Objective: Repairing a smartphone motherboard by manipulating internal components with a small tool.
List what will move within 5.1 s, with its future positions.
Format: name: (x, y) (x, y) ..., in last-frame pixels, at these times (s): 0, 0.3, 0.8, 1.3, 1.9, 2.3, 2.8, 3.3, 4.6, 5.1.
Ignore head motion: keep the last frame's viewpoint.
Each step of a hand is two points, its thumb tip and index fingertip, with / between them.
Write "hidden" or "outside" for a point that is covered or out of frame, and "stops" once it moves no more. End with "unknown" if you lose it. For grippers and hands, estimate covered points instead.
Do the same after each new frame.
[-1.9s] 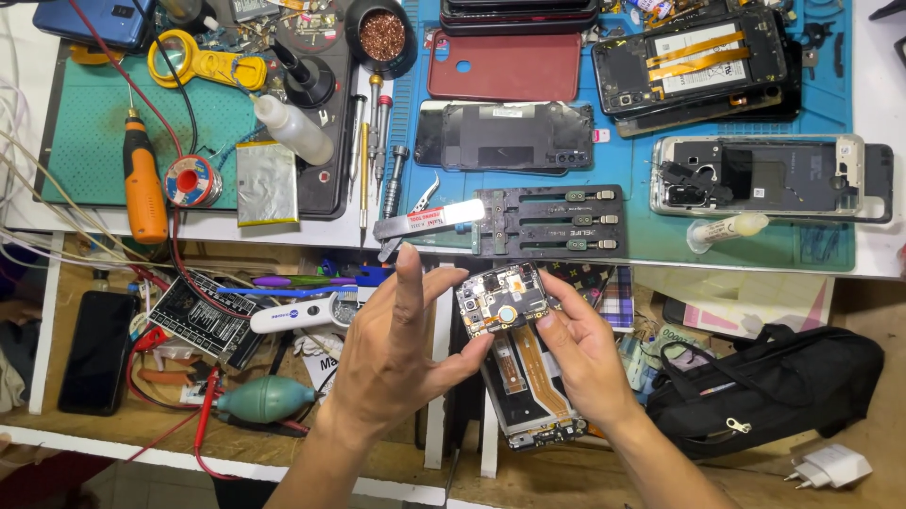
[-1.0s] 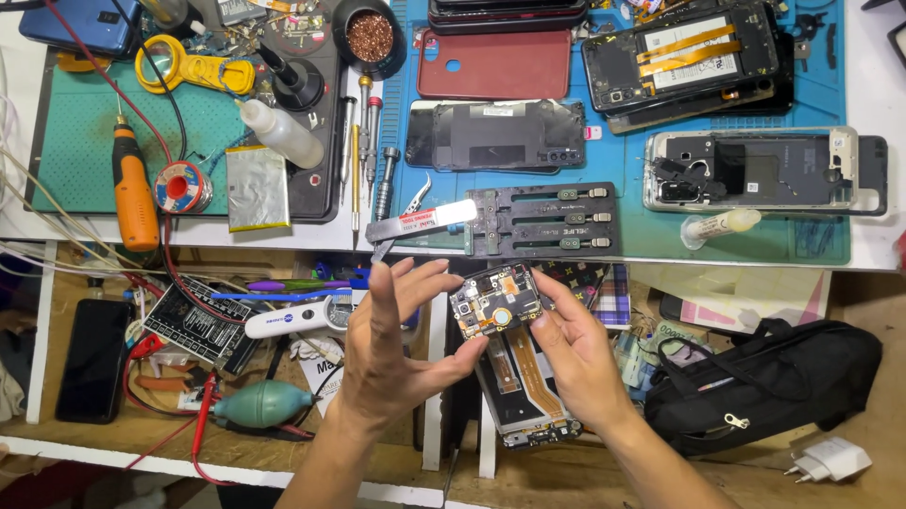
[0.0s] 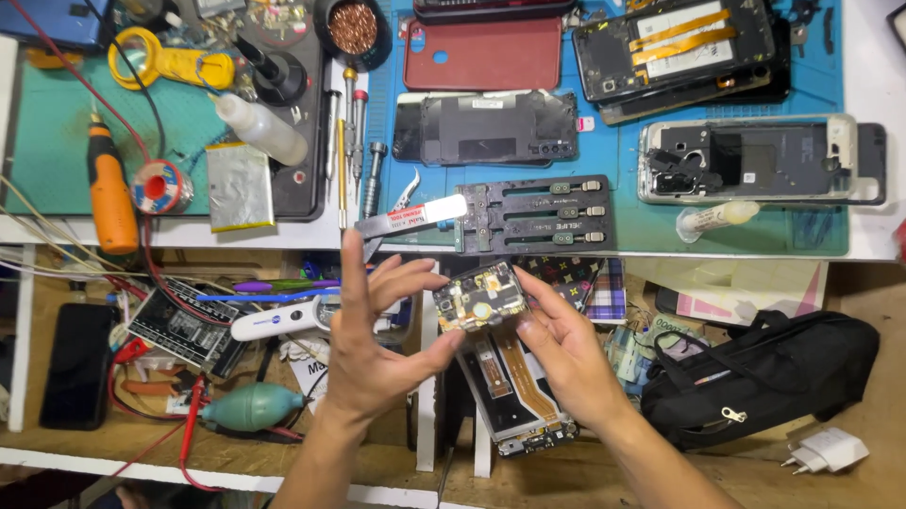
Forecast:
small black phone motherboard: (478, 298) (474, 291) (472, 280) (474, 280) (463, 308) (472, 337) (488, 387) (481, 401) (481, 324) (478, 326)
open phone chassis with orange flex cables: (507, 370) (499, 360) (499, 350) (506, 338) (510, 341) (504, 359) (491, 368) (482, 362) (509, 335) (505, 340)
left hand: (458, 333)/(347, 239) (460, 328)/(367, 242) (432, 308)/(372, 250) (461, 322)/(312, 267) (456, 351)/(309, 400) (469, 374)/(359, 450) outside (425, 367)/(431, 337) (463, 360)/(403, 352) (470, 360)/(396, 382)
right hand: (518, 321)/(511, 268) (523, 316)/(510, 264) (521, 311)/(508, 263) (530, 296)/(527, 238) (539, 306)/(516, 295) (506, 331)/(489, 315) (508, 387)/(501, 375) (494, 397)/(491, 385) (514, 326)/(518, 311) (508, 329)/(512, 314)

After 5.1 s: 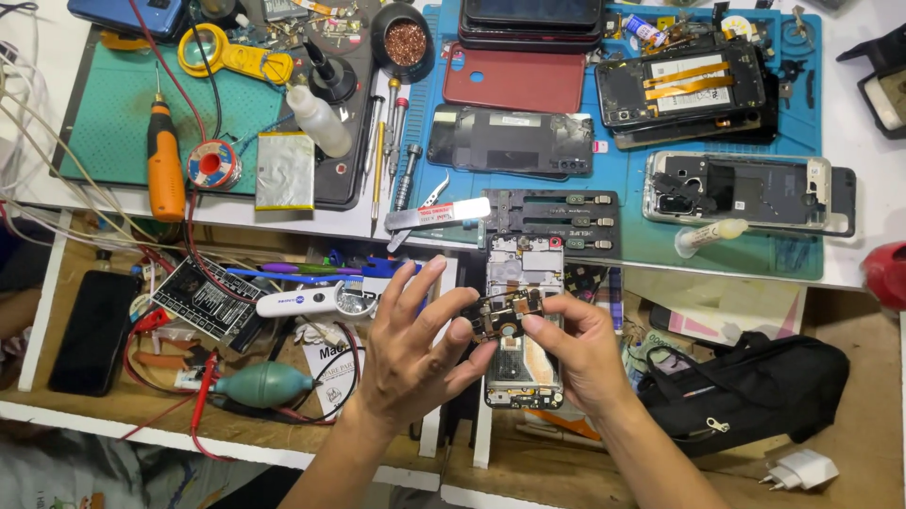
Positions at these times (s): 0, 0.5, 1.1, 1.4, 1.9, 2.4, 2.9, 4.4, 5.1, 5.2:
small black phone motherboard: (507, 311) (507, 312) (506, 313) (478, 307) (505, 279) (503, 282) (502, 281) (511, 282) (496, 294) (497, 294)
open phone chassis with orange flex cables: (524, 332) (522, 331) (520, 331) (521, 330) (508, 340) (508, 343) (512, 343) (519, 339) (510, 349) (511, 349)
left hand: (498, 340)/(458, 331) (499, 337)/(471, 335) (500, 336)/(476, 331) (477, 330)/(420, 316) (491, 296)/(460, 246) (489, 303)/(467, 204) (486, 312)/(472, 200) (465, 315)/(420, 234) (449, 299)/(456, 275) (450, 302)/(457, 276)
right hand: (528, 322)/(532, 309) (524, 323)/(530, 309) (521, 327)/(527, 313) (546, 325)/(519, 283) (521, 340)/(542, 247) (519, 341)/(530, 253) (521, 330)/(531, 254) (532, 316)/(550, 233) (523, 326)/(535, 254) (523, 328)/(535, 255)

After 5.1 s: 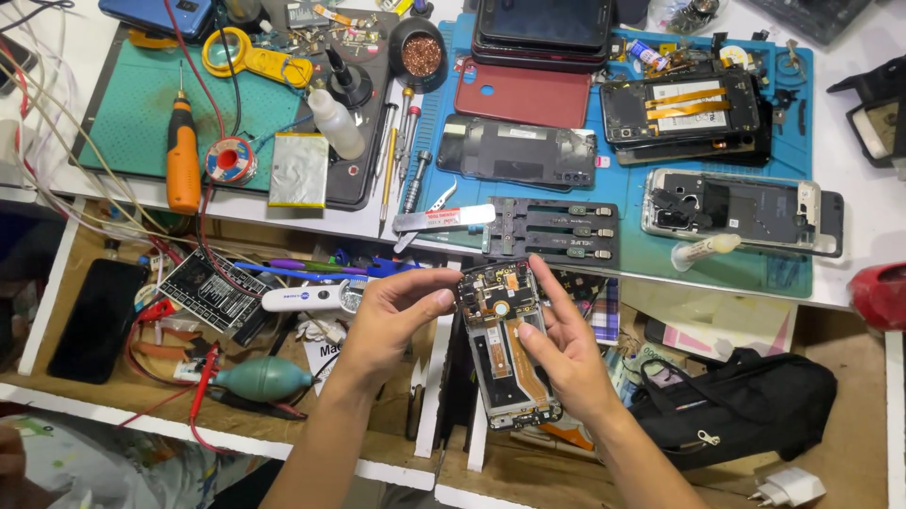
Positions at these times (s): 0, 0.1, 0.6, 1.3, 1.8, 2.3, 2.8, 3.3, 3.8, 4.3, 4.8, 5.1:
small black phone motherboard: (498, 294) (499, 294) (497, 297) (503, 290) (510, 293) (523, 299) (529, 301) (518, 296) (522, 298) (521, 297) (501, 286) (496, 287)
open phone chassis with orange flex cables: (510, 348) (510, 348) (509, 350) (513, 343) (516, 343) (525, 345) (531, 346) (522, 340) (525, 341) (525, 340) (506, 337) (503, 340)
left hand: (452, 296)/(460, 275) (453, 300)/(461, 276) (456, 293)/(460, 278) (463, 315)/(459, 263) (505, 319)/(497, 283) (513, 323)/(509, 291) (518, 323)/(511, 291) (506, 319)/(499, 285) (508, 322)/(500, 295) (508, 318)/(506, 292) (486, 307)/(483, 271) (479, 308)/(475, 269)
right hand: (523, 326)/(537, 258) (522, 328)/(536, 259) (521, 331)/(534, 263) (526, 327)/(544, 256) (525, 332)/(548, 264) (521, 325)/(541, 288) (525, 325)/(546, 291) (518, 332)/(537, 282) (520, 330)/(542, 281) (521, 329)/(541, 278) (544, 352)/(522, 277) (553, 353)/(525, 274)

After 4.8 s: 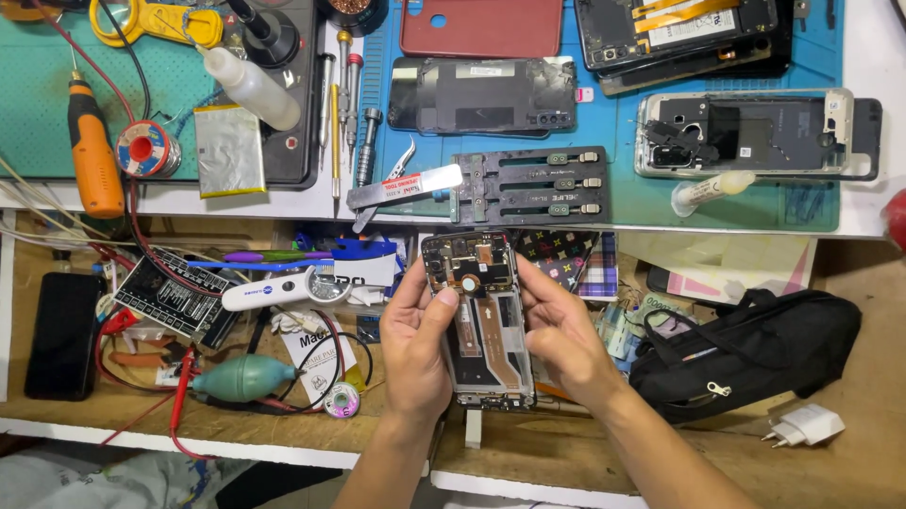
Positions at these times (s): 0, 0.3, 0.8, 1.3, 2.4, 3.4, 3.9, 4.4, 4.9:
small black phone motherboard: (469, 264) (466, 263) (475, 262) (506, 271) (507, 275) (507, 271) (507, 271) (510, 265) (492, 248)
open phone chassis with orange flex cables: (480, 322) (477, 325) (487, 319) (511, 321) (513, 324) (512, 321) (512, 320) (511, 318) (494, 305)
left hand: (453, 291)/(447, 248) (447, 291)/(441, 244) (461, 292)/(447, 243) (489, 306)/(470, 256) (493, 305)/(480, 264) (494, 298)/(471, 248) (492, 301)/(462, 259) (495, 295)/(469, 242) (478, 280)/(456, 220)
right hand: (523, 336)/(494, 249) (531, 339)/(494, 247) (510, 322)/(490, 251) (506, 301)/(520, 262) (505, 303)/(517, 269) (506, 298)/(516, 261) (506, 297)/(518, 260) (508, 291)/(527, 256) (490, 309)/(510, 229)

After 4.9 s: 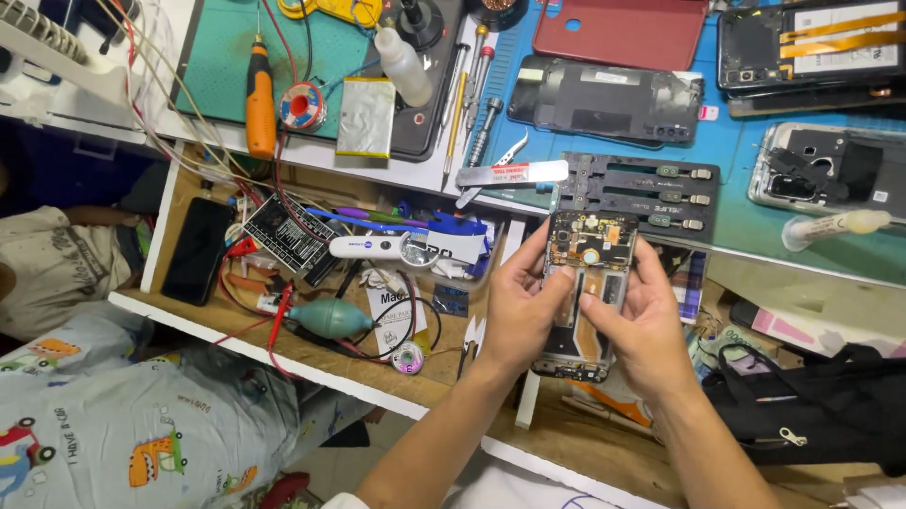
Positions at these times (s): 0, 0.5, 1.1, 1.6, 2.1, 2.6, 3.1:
small black phone motherboard: (592, 243) (581, 239) (575, 253) (581, 256) stops
left hand: (573, 269)/(561, 212) (543, 289)/(509, 216) (566, 287)/(548, 188) (576, 271)/(570, 209) (585, 282)/(563, 212) (589, 292)/(562, 215) (591, 286)/(563, 215)
right hand: (577, 299)/(611, 230) (579, 308)/(614, 229) (591, 302)/(614, 239) (588, 297)/(598, 235) (597, 286)/(601, 242) stops

